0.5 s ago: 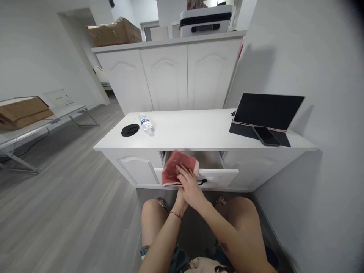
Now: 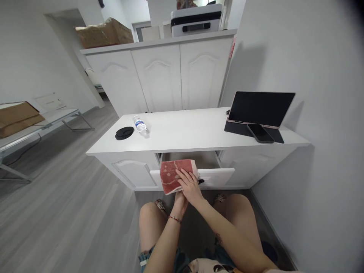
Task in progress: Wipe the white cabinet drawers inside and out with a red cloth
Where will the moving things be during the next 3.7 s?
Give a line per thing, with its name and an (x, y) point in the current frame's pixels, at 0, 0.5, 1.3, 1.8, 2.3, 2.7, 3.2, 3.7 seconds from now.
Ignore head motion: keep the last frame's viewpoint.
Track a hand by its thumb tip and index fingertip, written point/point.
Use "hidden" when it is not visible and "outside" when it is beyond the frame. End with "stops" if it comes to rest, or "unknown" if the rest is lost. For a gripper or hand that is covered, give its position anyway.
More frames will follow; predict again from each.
red patterned cloth: (175, 174) (209, 174) (211, 187) (179, 191) (173, 182) (199, 181) (223, 181) (206, 204)
white drawer with black handle: (198, 175) (189, 177) (192, 175) (192, 175) (192, 175) (192, 173) (192, 176) (190, 164)
left hand: (187, 186)/(187, 189) (187, 183)/(187, 184) (188, 186)/(186, 186) (171, 214)/(171, 214) (181, 211)/(180, 211) (189, 188)/(186, 186) (191, 182)/(187, 183) (190, 170)/(186, 172)
right hand: (182, 184)/(176, 181) (211, 184)/(208, 179) (201, 188)/(206, 183) (173, 188)/(173, 188) (180, 178)/(176, 178) (209, 178)/(205, 175) (234, 184)/(231, 182) (210, 199)/(208, 201)

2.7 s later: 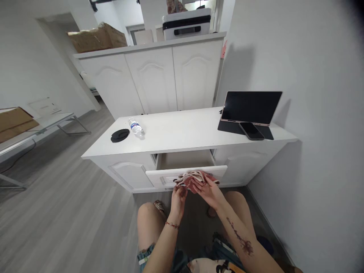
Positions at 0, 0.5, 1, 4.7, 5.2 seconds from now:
red patterned cloth: (193, 180) (217, 179) (201, 201) hidden (215, 186)
white drawer with black handle: (187, 172) (187, 175) (186, 164) (185, 160) (185, 160)
left hand: (184, 186)/(182, 184) (186, 181)/(182, 182) (185, 169)/(182, 172) (185, 174)/(183, 175) (185, 181)/(183, 179)
right hand: (203, 176)/(200, 174) (228, 181)/(225, 179) (205, 197)/(203, 198) unknown

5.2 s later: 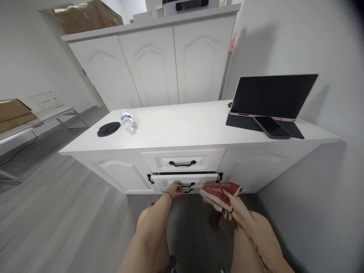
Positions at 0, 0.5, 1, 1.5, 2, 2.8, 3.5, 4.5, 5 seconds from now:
red patterned cloth: (220, 196) (224, 192) (222, 197) (202, 195) (172, 202) (171, 182) (186, 178) (187, 200) (167, 199)
white drawer with black handle: (185, 180) (185, 193) (184, 209) (185, 221) (184, 221) (183, 222) (183, 221) (184, 219) (185, 216)
right hand: (220, 188)/(220, 187) (230, 185)/(228, 184) (225, 191)/(222, 190) (198, 193)/(197, 192) (174, 209)/(170, 210) (171, 189)/(168, 186) (183, 181)/(183, 176) (192, 213)/(188, 211) (168, 203)/(165, 199)

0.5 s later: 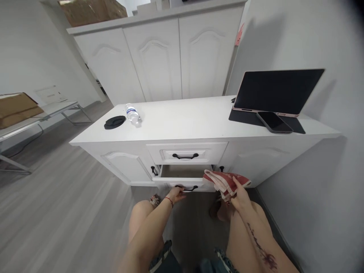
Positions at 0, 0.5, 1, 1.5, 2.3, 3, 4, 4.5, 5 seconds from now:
red patterned cloth: (225, 183) (222, 188) (204, 186) (174, 193) (174, 175) (188, 171) (189, 191) (169, 189) (159, 188)
white drawer with black handle: (187, 184) (186, 198) (187, 208) (186, 209) (184, 209) (185, 209) (186, 207) (187, 205) (189, 191)
right hand: (230, 177)/(229, 175) (225, 182)/(222, 181) (199, 184)/(199, 183) (176, 198)/(172, 199) (174, 181)/(170, 178) (185, 173)/(185, 169) (193, 203)/(190, 201) (171, 193)/(168, 189) (168, 196)/(161, 192)

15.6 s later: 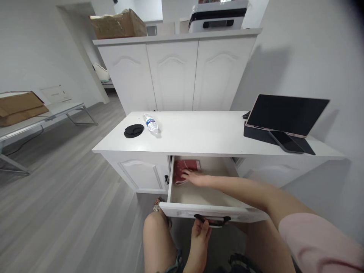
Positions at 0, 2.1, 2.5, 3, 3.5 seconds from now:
red patterned cloth: (185, 170) (196, 188) (186, 169) (185, 186) (216, 188)
white drawer with black handle: (212, 210) (211, 207) (209, 194) (212, 179) (204, 178)
left hand: (206, 220)/(206, 221) (208, 217)/(207, 219) (206, 203)/(205, 205) (204, 180)/(208, 179) (205, 189)/(204, 190)
right hand: (192, 179)/(181, 178) (204, 198)/(204, 198) (196, 176)/(192, 173) (194, 195)/(185, 191) (226, 193)/(215, 186)

